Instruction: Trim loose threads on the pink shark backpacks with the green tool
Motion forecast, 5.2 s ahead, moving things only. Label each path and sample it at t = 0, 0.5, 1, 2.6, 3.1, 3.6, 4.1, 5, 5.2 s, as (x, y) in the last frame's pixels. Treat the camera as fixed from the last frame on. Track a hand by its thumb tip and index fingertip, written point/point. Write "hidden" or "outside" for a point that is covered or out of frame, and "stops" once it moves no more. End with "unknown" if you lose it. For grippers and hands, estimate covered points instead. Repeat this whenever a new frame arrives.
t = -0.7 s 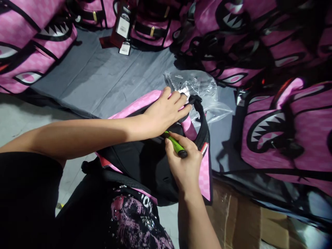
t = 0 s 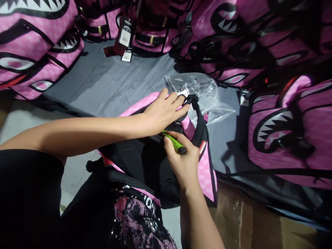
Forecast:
green pen-shaped trimming tool: (175, 142) (151, 158) (158, 152) (161, 143) (163, 141) (161, 141) (162, 141) (160, 140) (156, 140)
pink shark backpack: (156, 156) (162, 168) (158, 171) (155, 160) (154, 157) (155, 157) (157, 157) (158, 157) (156, 160)
left hand: (170, 117)/(190, 105) (123, 134)/(155, 104) (123, 126)/(139, 92) (142, 119)/(156, 96) (143, 118)/(156, 96) (143, 119)/(156, 96) (143, 119)/(156, 96) (144, 120)/(155, 96) (142, 120)/(154, 95)
right hand: (168, 138)/(166, 134) (143, 156)/(141, 152) (149, 149)/(147, 144) (152, 140)/(153, 136) (156, 143)/(156, 135) (154, 142)/(152, 135) (154, 141)/(152, 135) stops

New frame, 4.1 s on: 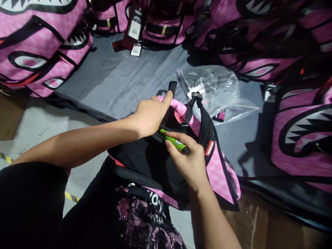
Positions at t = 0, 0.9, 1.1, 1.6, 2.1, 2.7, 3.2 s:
green pen-shaped trimming tool: (175, 141) (174, 140) (169, 141) (249, 120) (236, 129) (185, 135) (164, 137)
pink shark backpack: (169, 158) (169, 158) (168, 161) (171, 157) (176, 149) (161, 164) (160, 163)
small pink and black tag: (220, 116) (220, 116) (220, 116) (228, 114) (234, 113) hidden hidden
left hand: (154, 118)/(169, 93) (155, 118)/(168, 92) (154, 119)/(167, 92) (153, 120)/(166, 94) (152, 117)/(163, 95) (157, 122)/(167, 93) (144, 135)/(145, 109)
right hand: (166, 141)/(164, 135) (166, 140)/(165, 134) (165, 139)/(163, 135) (241, 117)/(241, 116) (235, 110)/(234, 114) (187, 138)/(174, 132) (170, 137)/(162, 136)

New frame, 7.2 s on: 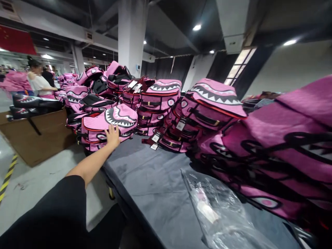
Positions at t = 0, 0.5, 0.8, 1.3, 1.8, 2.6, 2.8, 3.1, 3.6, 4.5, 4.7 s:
pink shark backpack: (110, 123) (109, 112) (116, 134) (140, 213) (147, 211) (159, 240) outside (156, 245) (151, 210) (155, 202) (154, 202)
left hand: (121, 140)/(118, 126) (113, 116)/(110, 116) unknown

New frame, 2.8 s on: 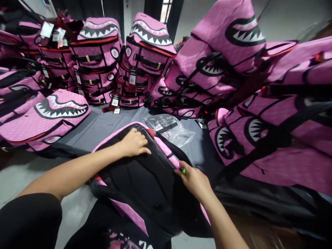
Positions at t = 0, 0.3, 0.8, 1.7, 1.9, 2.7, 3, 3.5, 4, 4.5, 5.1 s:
green pen-shaped trimming tool: (183, 169) (180, 164) (170, 173) (174, 157) (174, 157) (171, 153) (175, 155) (171, 153) (172, 155) (172, 155) hidden
pink shark backpack: (145, 176) (143, 171) (131, 158) (131, 152) (130, 153) (130, 151) (129, 150) (130, 149) (130, 149) (130, 151) (141, 150)
left hand: (151, 150)/(142, 143) (150, 153)/(143, 142) (152, 154)/(150, 148) (154, 153)/(153, 156) (154, 152)/(153, 155) (154, 151)/(153, 154) (154, 152)/(153, 155) (154, 151)/(153, 154) (154, 151)/(152, 155) (154, 152)/(153, 155) (155, 149)/(155, 153)
right hand: (179, 168)/(179, 164) (175, 164)/(176, 160) (163, 166)/(164, 168) (162, 152)/(164, 155) (161, 152)/(163, 155) (160, 149)/(162, 153) (163, 151)/(165, 153) (159, 150)/(162, 153) (161, 151)/(163, 153) (162, 152)/(164, 154) unknown

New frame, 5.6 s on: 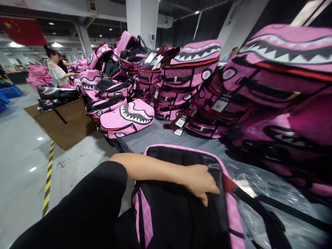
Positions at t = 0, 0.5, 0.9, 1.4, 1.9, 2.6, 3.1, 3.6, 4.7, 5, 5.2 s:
pink shark backpack: (184, 201) (196, 246) (203, 248) outside outside outside (205, 245) stops
left hand: (211, 211)/(212, 200) outside (224, 223)/(262, 208) (214, 231)/(269, 223) (221, 219)/(252, 204) (221, 208)/(246, 201) (222, 211)/(246, 201) (223, 212)/(246, 202) (224, 210)/(243, 202) stops

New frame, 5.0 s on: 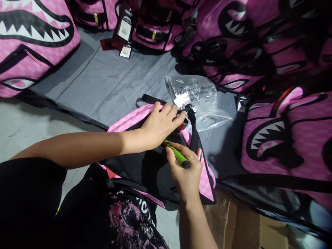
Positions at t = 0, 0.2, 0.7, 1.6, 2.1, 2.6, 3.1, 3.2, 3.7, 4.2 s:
green pen-shaped trimming tool: (177, 154) (179, 155) (179, 154) (165, 158) (167, 158) (151, 145) (154, 143) (154, 145) (155, 145) (151, 142)
pink shark backpack: (155, 159) (155, 159) (158, 162) (164, 170) (164, 170) (157, 164) (154, 161) (154, 161) (156, 159) (156, 158)
left hand: (170, 125)/(184, 112) (169, 125)/(184, 111) (166, 127)/(183, 111) (135, 135)/(168, 106) (134, 129)/(153, 99) (136, 124)/(155, 100) stops
right hand: (170, 149)/(170, 146) (170, 149)/(170, 147) (168, 150)/(168, 147) (156, 154)/(155, 152) (158, 153)/(157, 149) (145, 143)/(143, 136) (147, 143)/(144, 135) stops

